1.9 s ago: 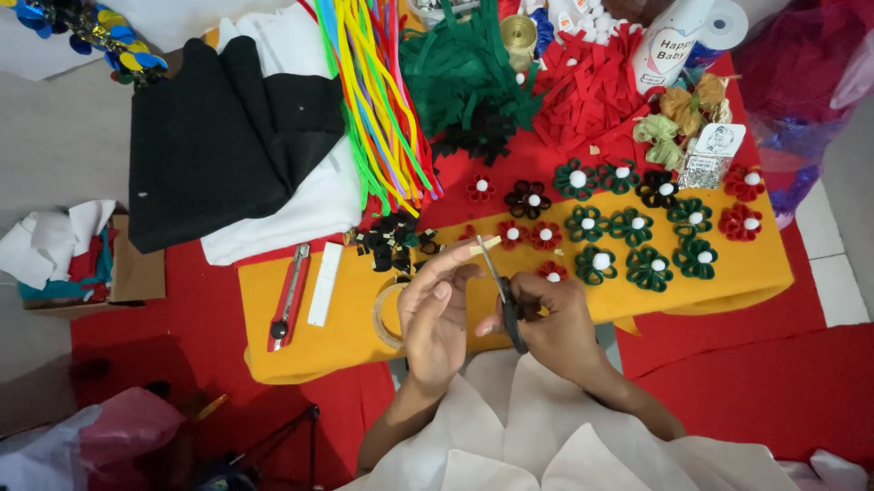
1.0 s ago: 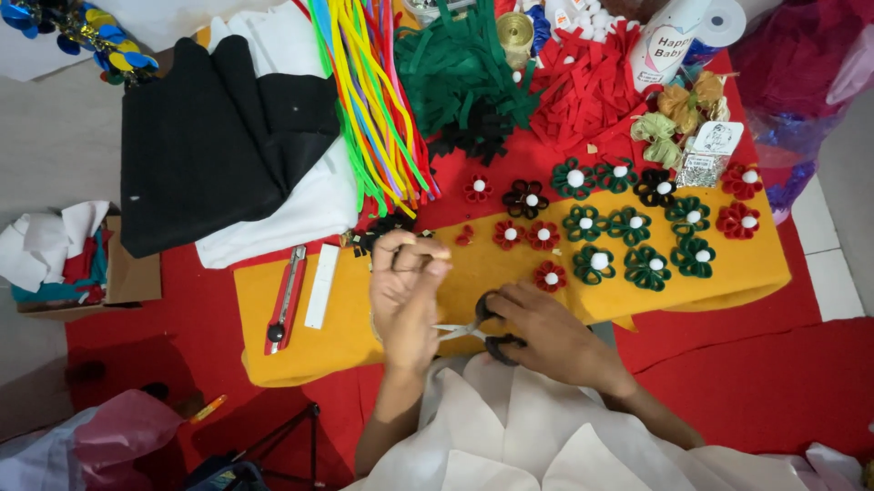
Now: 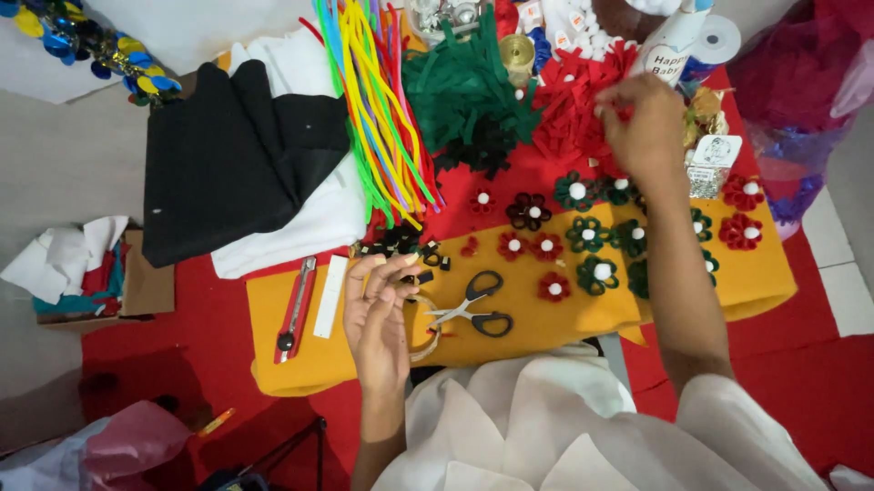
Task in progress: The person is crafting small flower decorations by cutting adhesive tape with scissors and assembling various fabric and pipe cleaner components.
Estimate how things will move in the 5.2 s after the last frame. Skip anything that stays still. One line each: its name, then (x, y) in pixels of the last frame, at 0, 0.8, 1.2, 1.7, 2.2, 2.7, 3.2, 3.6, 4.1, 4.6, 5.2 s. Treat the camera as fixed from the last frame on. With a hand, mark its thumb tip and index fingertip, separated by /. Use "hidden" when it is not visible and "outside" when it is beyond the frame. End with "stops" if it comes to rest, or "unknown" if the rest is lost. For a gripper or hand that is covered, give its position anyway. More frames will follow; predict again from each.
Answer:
red felt strip: hidden (583, 116) (521, 210) (504, 270) (498, 267) (495, 276) (490, 275) (488, 267) (482, 261) (479, 251) (490, 274)
left hand: (391, 289)/(381, 262) (402, 287)/(386, 255) (488, 290)/(419, 246) (486, 273)/(408, 243) (469, 265)/(406, 258) (485, 267)/(425, 245) (483, 265)/(424, 236) (487, 278)/(423, 244) (483, 274)/(429, 246) (485, 263)/(426, 237) (494, 277)/(436, 238)
right hand: (604, 105)/(599, 102) (584, 111)/(589, 102) (511, 223)/(526, 210) (515, 268)/(518, 261) (521, 261)/(515, 261) (501, 266)/(501, 258) (496, 267)/(489, 257) (495, 260)/(492, 253) (491, 253)/(488, 251) (491, 248)/(491, 247) (478, 234)/(478, 228)

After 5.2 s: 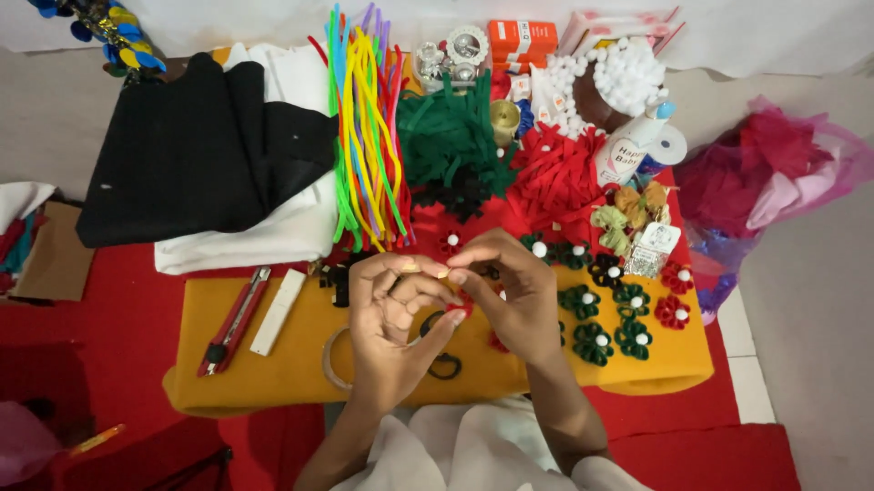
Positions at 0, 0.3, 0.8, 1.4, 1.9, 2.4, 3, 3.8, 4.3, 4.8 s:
red felt strip: (459, 310) (466, 316) (453, 307) (456, 311) (446, 303) (450, 309) (449, 315) (466, 298) (460, 292) (425, 287)
left hand: (462, 313)/(414, 266) (468, 310)/(418, 256) (438, 306)/(404, 267) (446, 308)/(418, 280) (442, 302)/(405, 273) (444, 304)/(404, 275) (444, 304)/(395, 278) (426, 306)/(394, 292) (428, 300)/(389, 281) (391, 293)/(371, 282)
right hand: (452, 270)/(453, 264) (460, 269)/(462, 271) (467, 310)/(466, 313) (465, 303)/(466, 309) (453, 297)/(461, 295) (458, 300)/(462, 291) (454, 304)/(460, 297) (472, 283)/(472, 278) (477, 275)/(467, 275) (431, 278)/(432, 280)

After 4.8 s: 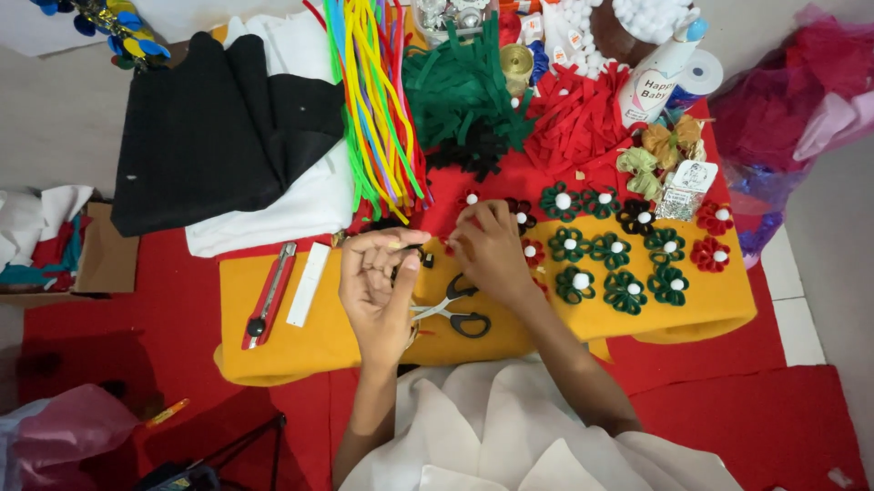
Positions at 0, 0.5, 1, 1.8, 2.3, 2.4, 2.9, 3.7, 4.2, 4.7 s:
red felt strip: hidden hidden hidden hidden (549, 134) (554, 127) (500, 221) (486, 234) (477, 250) (475, 249)
left hand: (417, 254)/(396, 245) (416, 255)/(411, 239) (409, 259)/(406, 241) (416, 256)/(413, 240) (414, 256)/(412, 240) (421, 257)/(414, 237) (489, 239)/(447, 195) (471, 238)/(417, 243) (479, 242)/(439, 234) (475, 240)/(429, 213)
right hand: (455, 239)/(457, 241) (466, 280)/(468, 268) (548, 195)/(548, 188) (575, 130)/(563, 128) (550, 134)/(553, 129) (559, 127)/(558, 119) (514, 216)/(516, 206) (510, 228)/(511, 226) (483, 247)/(484, 239) (480, 244)/(476, 232)

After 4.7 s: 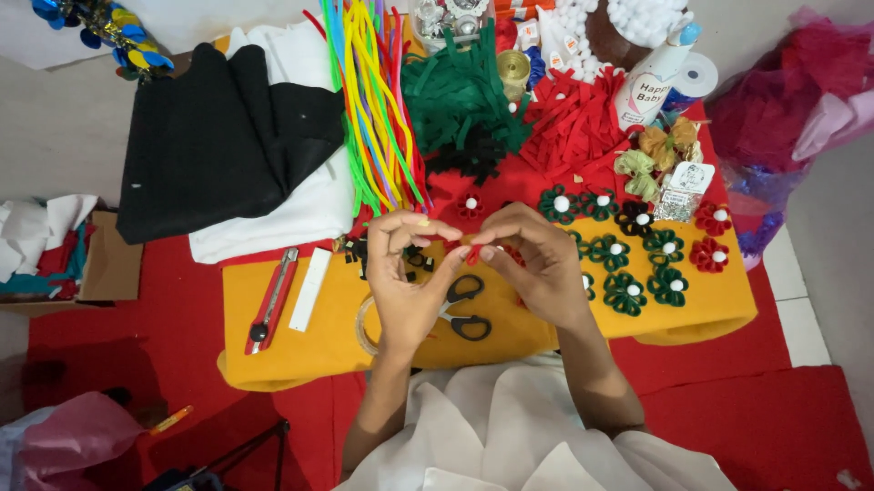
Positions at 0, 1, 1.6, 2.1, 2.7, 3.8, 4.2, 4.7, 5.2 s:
red felt strip: (472, 254) hidden (461, 257) (464, 263) (468, 263) (467, 251) (472, 255) (481, 246) (473, 231)
left hand: (472, 245)/(426, 219) (479, 254)/(463, 233) (464, 259)/(426, 218) (470, 268)/(431, 229) (474, 268)/(437, 232) (472, 254)/(429, 228) (475, 260)/(427, 229) (469, 274)/(428, 252) (427, 270)/(383, 246)
right hand: (478, 249)/(474, 237) (467, 229)/(470, 223) (494, 245)/(487, 252) (482, 259)/(480, 261) (483, 262)/(484, 262) (479, 245)/(480, 238) (481, 250)/(482, 246) (495, 238)/(496, 237) (478, 232)/(480, 229)

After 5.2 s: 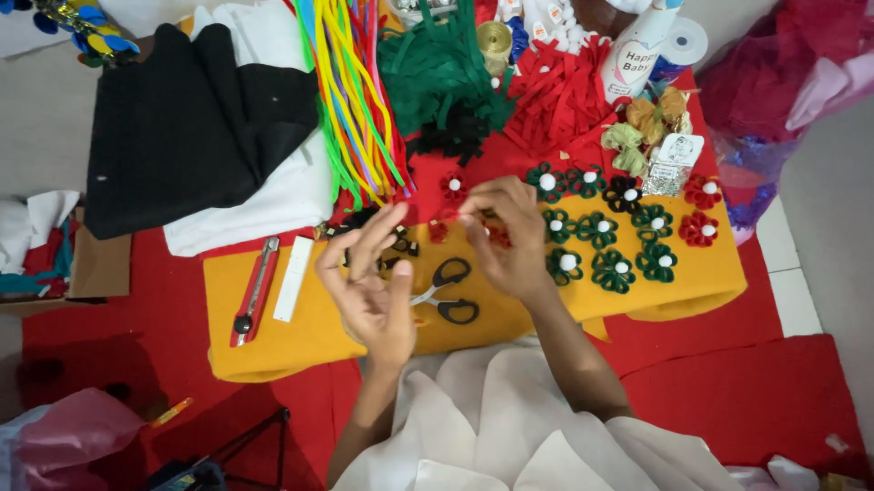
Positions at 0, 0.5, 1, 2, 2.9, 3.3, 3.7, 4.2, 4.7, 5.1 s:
black-handled scissors: (438, 295) (438, 295) (434, 287) (470, 262) (397, 289) (388, 288) (399, 296) hidden (495, 217) (516, 264)
roll of yellow tape: (361, 316) (361, 316) (380, 304) (411, 267) (430, 261) (432, 264) (429, 263) (442, 276) (439, 282) (444, 283)
red felt strip: (455, 214) (443, 224) stops
left hand: (407, 257)/(360, 234) (376, 269)/(339, 255) (420, 333)/(368, 269) (445, 303)/(411, 209) (470, 297)/(439, 206) (468, 301)/(447, 214) (467, 298)/(438, 215) (467, 310)/(458, 234) (463, 333)/(441, 239) (464, 334)/(447, 236)
right hand: (461, 216)/(462, 212) (450, 225)/(457, 219) (461, 285)/(453, 274) (484, 286)/(512, 235) (487, 229)/(467, 227) (475, 237)/(469, 224) (496, 235)/(473, 228) (479, 228)/(481, 230) (522, 252)/(515, 218) (534, 318)/(537, 268)

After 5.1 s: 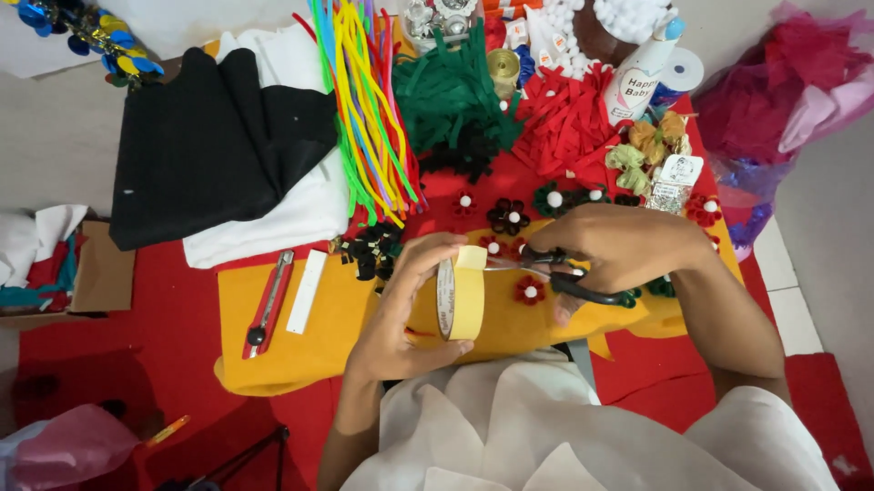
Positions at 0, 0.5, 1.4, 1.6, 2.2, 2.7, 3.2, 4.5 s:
black-handled scissors: (541, 270) (535, 266) (530, 262) (531, 263) (532, 314) (516, 327) (460, 304) (470, 285)
roll of yellow tape: (460, 293) (463, 294) (453, 300) (433, 316) (427, 311) stops
small piece of yellow tape: hidden (479, 256) (477, 256) (482, 248) (500, 285) (474, 305) (409, 245) (449, 222)
left hand: (477, 344)/(461, 250) (479, 347)/(465, 254) (465, 350)/(459, 251) (442, 362)/(442, 263) (468, 317)/(465, 268) (472, 300)/(475, 299) (385, 262)/(403, 249) (422, 248)/(440, 230)
right hand: (543, 330)/(545, 282) (544, 313)/(527, 274) (531, 291)/(529, 267) (519, 300)/(556, 276) (575, 315)/(563, 341) (546, 344)/(539, 351) (481, 323)/(468, 284) (453, 316)/(465, 289)

